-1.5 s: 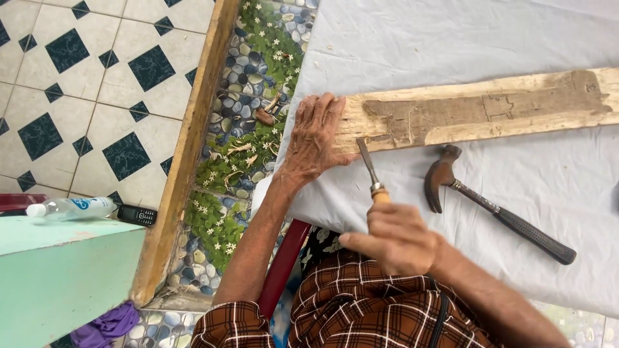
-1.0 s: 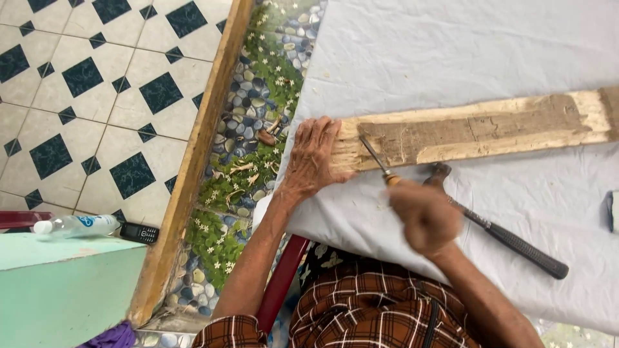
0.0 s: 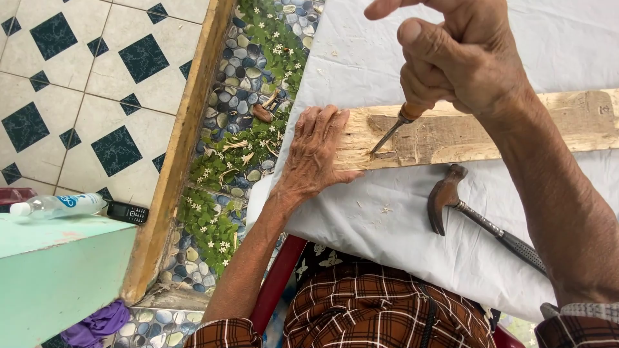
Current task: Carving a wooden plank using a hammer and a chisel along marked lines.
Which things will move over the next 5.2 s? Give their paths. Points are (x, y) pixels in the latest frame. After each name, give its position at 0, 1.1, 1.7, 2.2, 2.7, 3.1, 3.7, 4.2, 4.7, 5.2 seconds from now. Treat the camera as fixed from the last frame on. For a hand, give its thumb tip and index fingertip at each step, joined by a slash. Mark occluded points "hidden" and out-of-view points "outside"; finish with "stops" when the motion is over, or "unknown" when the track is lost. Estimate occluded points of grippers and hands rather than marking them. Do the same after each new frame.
wooden-handled chisel: (409, 112) (447, 132) (409, 89) (399, 103) (390, 117) (396, 126) (412, 117) (404, 117) (402, 124) (391, 132)
claw hammer with black grip: (500, 234) (500, 234) (500, 234) (500, 234) (500, 234) (495, 241) (583, 175) (580, 163) (545, 202) (513, 227)
left hand: (365, 174)/(344, 113) (367, 175)/(344, 113) (366, 173)/(345, 111) (367, 177)/(346, 115) (414, 134)/(405, 119) (418, 143)/(410, 130) (422, 137)/(417, 127) (415, 138)/(404, 140) (421, 144)/(414, 129) (401, 166)/(395, 118)
right hand: (405, 28)/(374, 19) (540, 75)/(520, 61) (414, 2)/(436, 9) (404, 82)/(366, 94) (461, 142)/(451, 110) (465, 231)/(476, 221) (585, 154)/(571, 117) (517, 156)/(513, 104) (502, 195)/(498, 156) (480, 187)/(503, 127)

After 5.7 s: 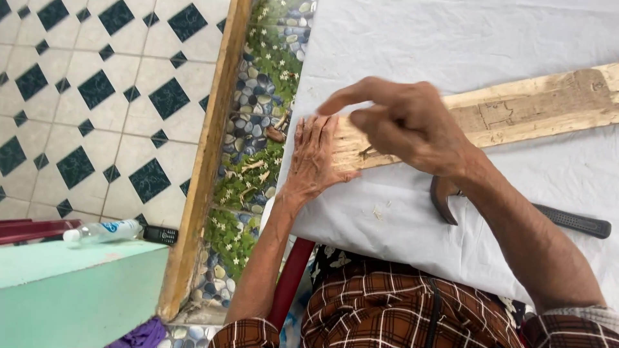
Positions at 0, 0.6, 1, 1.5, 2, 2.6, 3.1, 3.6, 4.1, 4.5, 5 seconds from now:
wooden-handled chisel: (372, 148) (395, 178) (403, 188) (408, 123) (424, 182) (404, 108) (433, 156) (429, 182) (391, 204) (425, 118) (396, 89)
right hand: (355, 118)/(330, 115) (435, 192)/(421, 187) (467, 215)/(464, 201) (459, 38)/(442, 33) (507, 180)/(491, 171) (430, 26)/(421, 33) (528, 122)/(513, 118) (522, 182)/(501, 171) (400, 253)/(385, 235) (509, 42)/(481, 40) (413, 5)/(404, 11)

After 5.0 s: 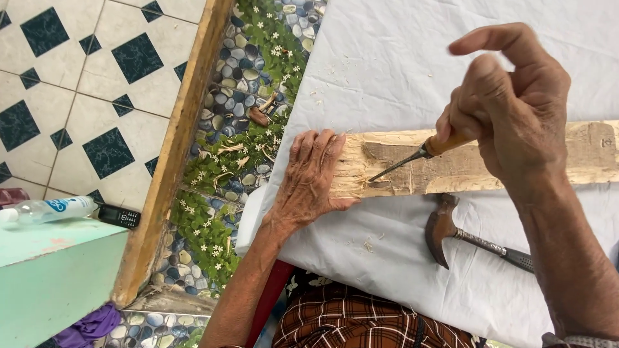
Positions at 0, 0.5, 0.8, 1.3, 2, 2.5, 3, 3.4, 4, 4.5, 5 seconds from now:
wooden-handled chisel: (432, 146) (405, 240) (463, 172) (434, 131) (433, 187) (446, 179) (449, 179) (451, 153) (449, 165) (442, 163) (442, 164)
claw hammer with black grip: (505, 252) (505, 252) (505, 252) (505, 252) (505, 252) (505, 252) (505, 252) (505, 252) (505, 252) (496, 253) (594, 234)
left hand: (364, 201)/(342, 136) (363, 201)/(339, 135) (361, 204)/(339, 137) (359, 204)/(338, 138) (360, 202)/(338, 136) (360, 200)/(338, 136) (361, 202)/(338, 136) (358, 205)/(339, 137) (418, 211)/(414, 151) (459, 158)/(467, 143) (457, 156)/(466, 140)
right hand: (483, 56)/(461, 52) (401, 308)/(406, 304) (574, 143)/(546, 155) (489, 38)/(482, 19) (486, 205)/(458, 200) (510, 156)/(506, 146) (519, 163)/(516, 176) (513, 95)/(506, 95) (513, 121)/(495, 115) (461, 251)/(470, 229) (598, 223)/(590, 208)

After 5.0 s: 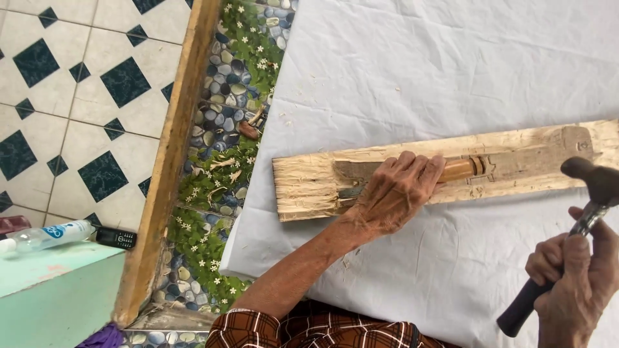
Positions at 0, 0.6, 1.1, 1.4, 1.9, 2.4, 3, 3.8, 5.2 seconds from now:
wooden-handled chisel: (418, 177) (417, 177) (417, 175) (416, 173) (415, 176) (414, 174) (408, 175) (407, 176) (403, 173)
claw hammer with black grip: (573, 242) (549, 217) (536, 220) (537, 218) (519, 224) (520, 226) (543, 219) (535, 221) (551, 225)
left hand: (433, 168)/(439, 153) (433, 169)/(437, 157) (434, 164)/(435, 155) (431, 163)/(432, 157) (429, 162)/(432, 158) (424, 166)/(428, 156) (418, 164)/(425, 158) (415, 162)/(420, 163) (414, 163)/(419, 158)
right hand: (575, 231)/(569, 215) (553, 203)/(528, 192) (544, 201)/(522, 187) (547, 193)/(529, 179) (528, 203)/(505, 192) (530, 203)/(518, 187) (550, 195)/(538, 184) (546, 211)/(540, 208) (558, 198)/(550, 182)

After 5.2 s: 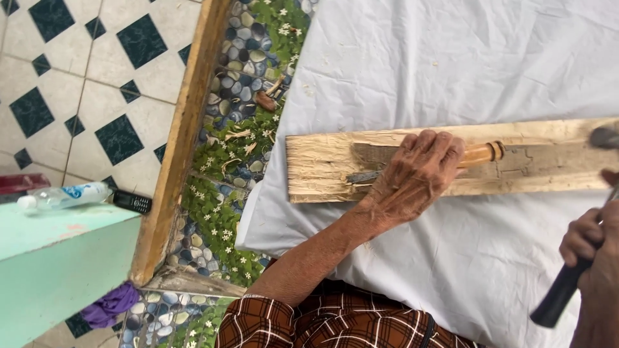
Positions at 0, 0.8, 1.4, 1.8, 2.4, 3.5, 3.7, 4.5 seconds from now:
wooden-handled chisel: (433, 162) (433, 160) (461, 176) (455, 158) (439, 148) (375, 100) (372, 101) (438, 160)
claw hammer with black grip: (595, 230) (595, 238) (554, 224) stops
left hand: (447, 152)/(454, 147) (449, 145)/(452, 145) (504, 185)/(508, 153) (499, 170)/(494, 130) (477, 158)/(481, 125) (386, 82)/(388, 68) (382, 82)/(382, 67) (473, 164)/(470, 137)
right hand: (607, 201)/(599, 182) (606, 206)/(603, 226) (564, 206)/(566, 184) (567, 206)/(565, 186) (567, 205)/(573, 182) (566, 207)/(569, 186) (565, 207)/(570, 183) (564, 205)/(565, 183)

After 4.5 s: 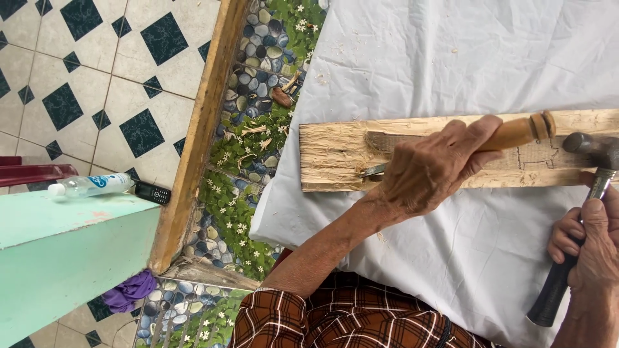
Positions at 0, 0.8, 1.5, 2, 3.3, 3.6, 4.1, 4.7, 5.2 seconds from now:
wooden-handled chisel: (457, 149) (455, 160) (449, 157) (452, 166) (457, 173) (456, 167) (446, 164) stops
claw hammer with black grip: (583, 220) (610, 236) (594, 242) (549, 251) (547, 256) (546, 255) (551, 255) (607, 255) (555, 248)
left hand: (494, 153)/(491, 124) (498, 163)/(488, 141) (493, 165)/(481, 143) (494, 178)/(490, 149) (485, 184)/(499, 167) (488, 176)/(506, 160) (481, 172)/(484, 155) (473, 166)/(477, 158) (477, 168)/(481, 149)
right hand: (592, 200)/(593, 177) outside/(608, 211) (609, 211)/(602, 202) (553, 224)/(542, 199) (549, 224)/(538, 199) (549, 222)/(537, 199) (561, 224)/(550, 203) (616, 230)/(608, 204) (562, 217)/(554, 197)

